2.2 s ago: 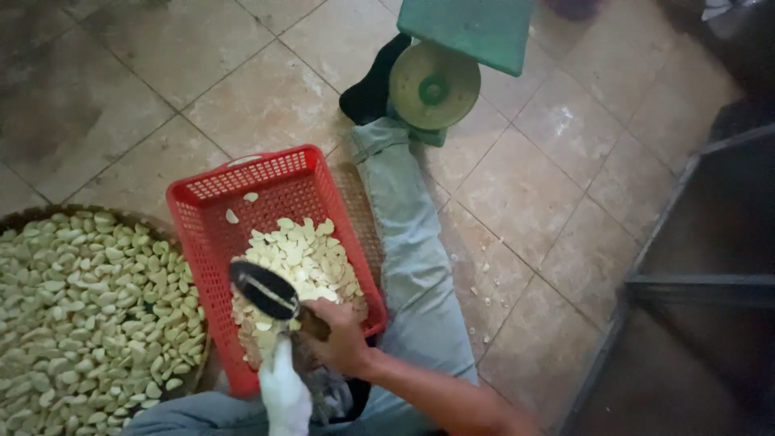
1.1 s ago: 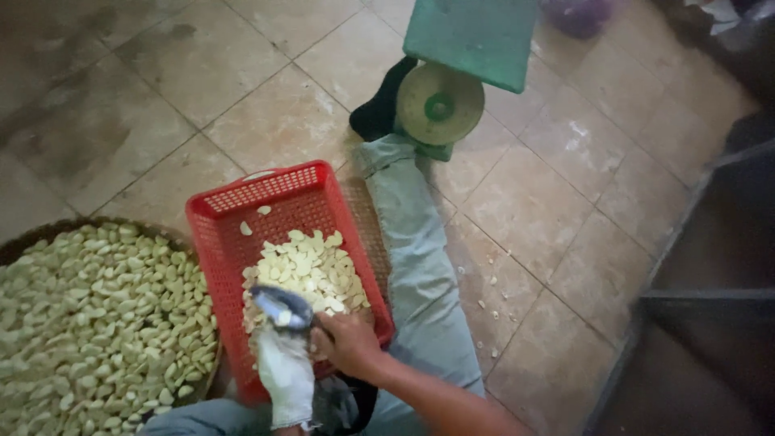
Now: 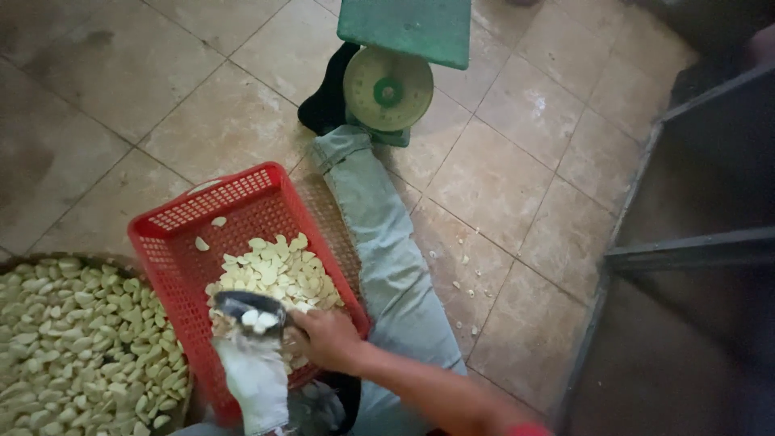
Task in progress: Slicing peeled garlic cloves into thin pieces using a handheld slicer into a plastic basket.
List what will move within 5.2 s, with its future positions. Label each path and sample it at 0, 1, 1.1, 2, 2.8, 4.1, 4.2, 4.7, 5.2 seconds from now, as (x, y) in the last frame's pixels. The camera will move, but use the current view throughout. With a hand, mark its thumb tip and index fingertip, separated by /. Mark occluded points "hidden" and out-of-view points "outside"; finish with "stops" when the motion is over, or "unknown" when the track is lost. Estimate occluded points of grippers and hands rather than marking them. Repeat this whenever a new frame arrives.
handheld slicer with dark oval blade: (259, 314) (277, 321) (281, 308) (285, 288) (295, 280) (262, 306) (265, 306) (267, 318) (269, 330)
handful of peeled garlic cloves: hidden hidden hidden hidden hidden (266, 346) (267, 351) (253, 351) (252, 357)
left hand: (217, 338)/(238, 310) (218, 302)/(248, 291) (239, 325)/(252, 306) (260, 312)/(241, 292) (129, 377)/(117, 371) (268, 349)/(273, 336) (247, 357)/(254, 339) (211, 363)/(239, 330) (219, 344)/(234, 332)
right hand: (293, 331)/(293, 315) (306, 339)/(300, 320) (311, 326)/(306, 308) (316, 309)/(312, 289) (332, 304)/(325, 281) (292, 351)/(295, 315) (292, 343)/(293, 314) (296, 337)/(293, 319) (302, 353)/(300, 332)

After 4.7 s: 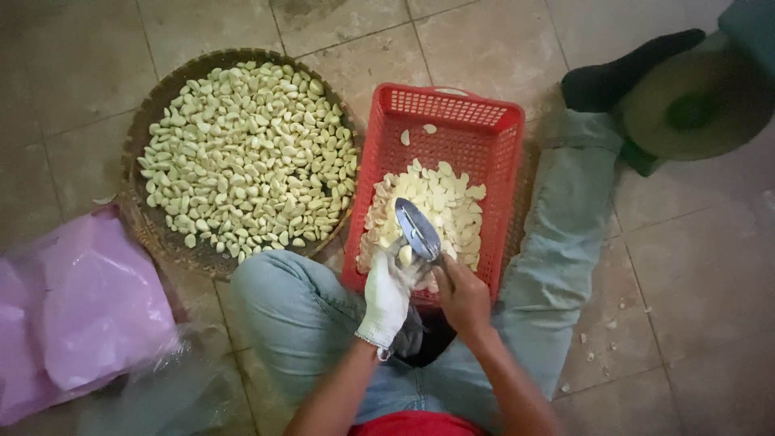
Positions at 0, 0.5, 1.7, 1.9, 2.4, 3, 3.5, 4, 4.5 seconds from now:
handheld slicer with dark oval blade: (423, 239) (419, 249) (415, 228) (426, 256) (413, 260) (423, 237) (426, 227) (412, 246) (416, 241)
handful of peeled garlic cloves: (404, 256) (395, 258) (402, 249) (403, 247) (407, 246) (411, 246) (412, 238) hidden hidden
left hand: (375, 241)/(403, 232) (381, 231)/(394, 230) (419, 249)/(419, 240) (392, 240)/(399, 240) (382, 248)/(402, 236) (387, 237)/(409, 230) (389, 230)/(409, 220) (379, 220)/(410, 213) (384, 220)/(405, 212)
right hand: (435, 271)/(441, 255) (432, 287)/(439, 270) (416, 273)/(434, 250) (441, 297)/(447, 277) (432, 293)/(442, 275) (434, 269)/(443, 252) (434, 260)/(444, 245) (423, 282)/(431, 264) (430, 276)/(438, 260)

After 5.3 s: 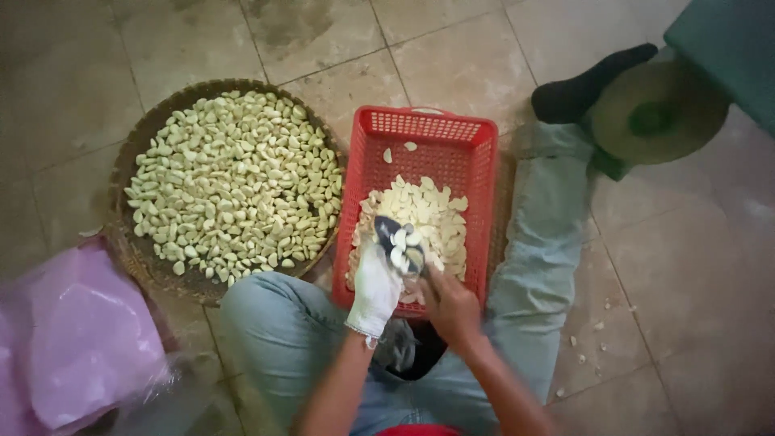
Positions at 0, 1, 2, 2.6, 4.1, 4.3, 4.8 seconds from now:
handheld slicer with dark oval blade: (404, 249) (428, 234) (446, 239) (455, 246) (393, 264) (401, 242) (404, 238)
left hand: (371, 242)/(392, 227) (420, 260)/(403, 235) (378, 261)/(375, 250) (310, 230)/(307, 231) (360, 257)/(372, 246) (374, 262)/(385, 255) (378, 252)/(386, 245)
right hand: (418, 283)/(425, 265) (444, 268)/(453, 251) (459, 277)/(468, 257) (466, 285)/(477, 265) (414, 299)/(422, 278) (411, 281)/(421, 265) (413, 273)/(423, 259)

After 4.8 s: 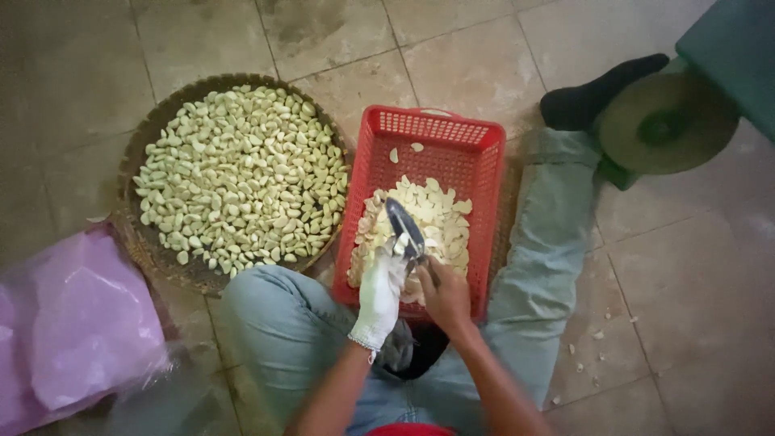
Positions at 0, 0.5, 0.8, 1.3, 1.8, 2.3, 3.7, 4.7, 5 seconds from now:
handheld slicer with dark oval blade: (408, 236) (412, 236) (414, 233) (416, 232) (407, 252) (432, 233) (444, 238) (431, 242) (432, 232)
left hand: (382, 249)/(391, 242) (380, 244)/(402, 233) (376, 239)/(401, 231) (378, 245)/(401, 232) (369, 232)/(391, 235) (400, 252)/(400, 252) (308, 202)/(306, 199) (416, 266)/(414, 247) (415, 294)/(418, 270)
right hand: (417, 272)/(427, 257) (422, 272)/(428, 259) (426, 272)/(432, 266) (425, 270)/(435, 254) (424, 287)/(431, 269) (444, 271)/(455, 254) (457, 275)/(467, 258) (447, 276)/(453, 260) (430, 280)/(443, 263)

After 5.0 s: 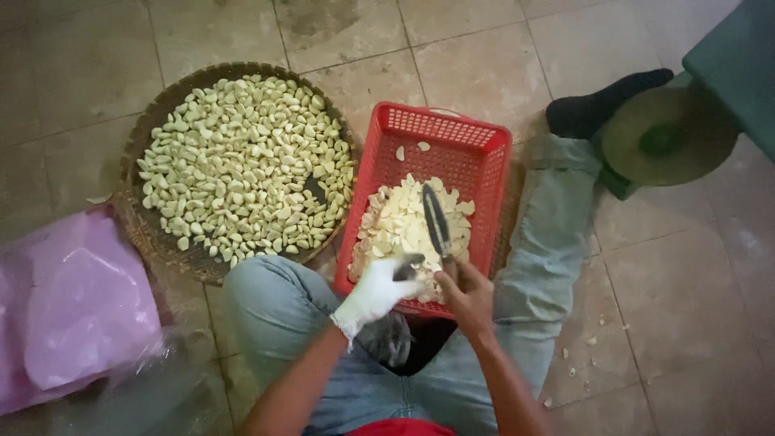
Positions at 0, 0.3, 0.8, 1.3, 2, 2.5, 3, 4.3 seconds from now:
handheld slicer with dark oval blade: (438, 230) (421, 231) (428, 236) (404, 242) (406, 245) (417, 229) (425, 231) (437, 237)
handful of peeled garlic cloves: hidden hidden hidden (389, 253) (398, 246) (405, 241) (410, 241) hidden
left hand: (420, 290)/(423, 267) (417, 297)/(413, 267) (387, 264)/(394, 251) (361, 242)/(383, 232) (375, 229)/(387, 222) (382, 232)/(403, 225) (382, 229)/(411, 220) (439, 266)/(435, 230)
right hand: (434, 277)/(447, 261) (416, 283)/(425, 276) (435, 280)/(435, 265) (417, 276)/(424, 262) (420, 278)/(428, 265) (428, 263)/(434, 253) (433, 264)/(439, 254) (444, 276)/(459, 258)

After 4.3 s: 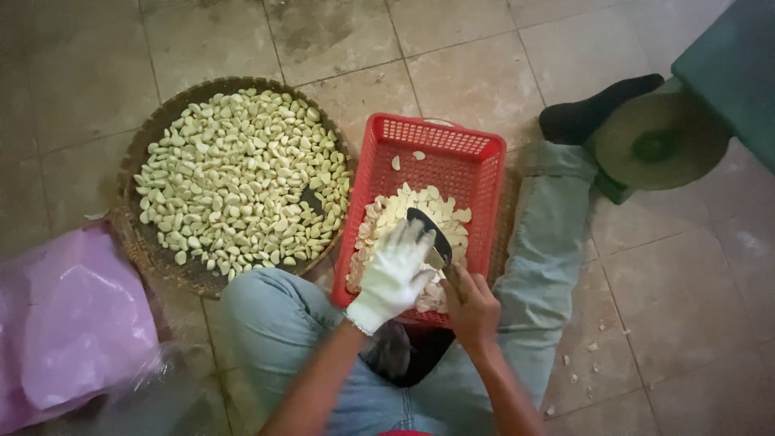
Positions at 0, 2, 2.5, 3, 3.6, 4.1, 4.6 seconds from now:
handheld slicer with dark oval blade: (434, 242) hidden (570, 253) (427, 234) (401, 257) (418, 254) (417, 240)
handful of peeled garlic cloves: hidden hidden hidden (396, 269) hidden hidden (403, 248)
left hand: (436, 272)/(431, 236) (312, 185)/(316, 175) (317, 193)/(313, 184) (401, 283)/(402, 256) (396, 274)/(410, 267) (372, 232)/(400, 228) (385, 234)/(404, 231)

